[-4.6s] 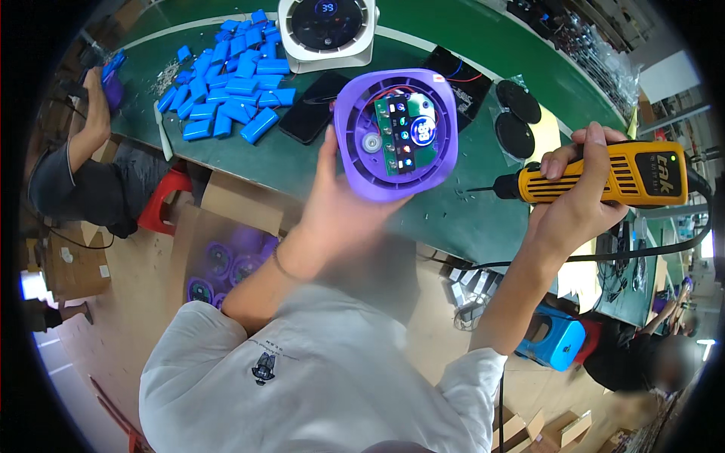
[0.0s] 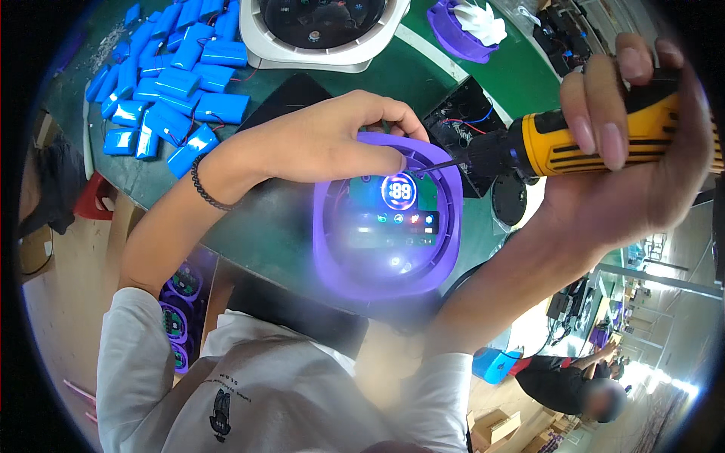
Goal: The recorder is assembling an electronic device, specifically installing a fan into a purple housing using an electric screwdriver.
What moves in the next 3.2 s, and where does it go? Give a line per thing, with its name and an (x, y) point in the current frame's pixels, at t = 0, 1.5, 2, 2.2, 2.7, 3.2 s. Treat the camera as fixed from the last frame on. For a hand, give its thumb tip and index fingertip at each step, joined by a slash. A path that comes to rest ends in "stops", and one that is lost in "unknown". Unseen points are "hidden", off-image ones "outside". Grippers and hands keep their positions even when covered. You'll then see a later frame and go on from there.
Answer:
purple fan housing with circuit board: (387, 215) (377, 201) (389, 205) stops
yellow electric screwdriver: (600, 138) (665, 192) (651, 207) (626, 220) (626, 225) (636, 236)
left hand: (395, 172)/(420, 149) (400, 127)/(418, 113) (372, 192)/(436, 144) (375, 193)/(437, 142) (376, 195)/(438, 147) (374, 197)/(441, 147)

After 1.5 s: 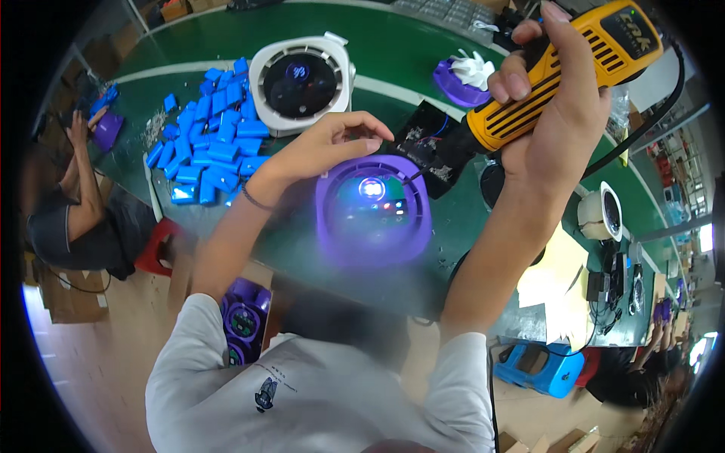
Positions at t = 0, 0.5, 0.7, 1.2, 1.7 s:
yellow electric screwdriver: (544, 84) (391, 94) (391, 110) (401, 112) (418, 113)
left hand: (373, 153)/(387, 140) (361, 199)/(401, 157) stops
right hand: (561, 7)/(544, 17) (398, 4)/(362, 16) (376, 17)/(357, 28) (362, 29)/(374, 35) (394, 19)/(393, 35)

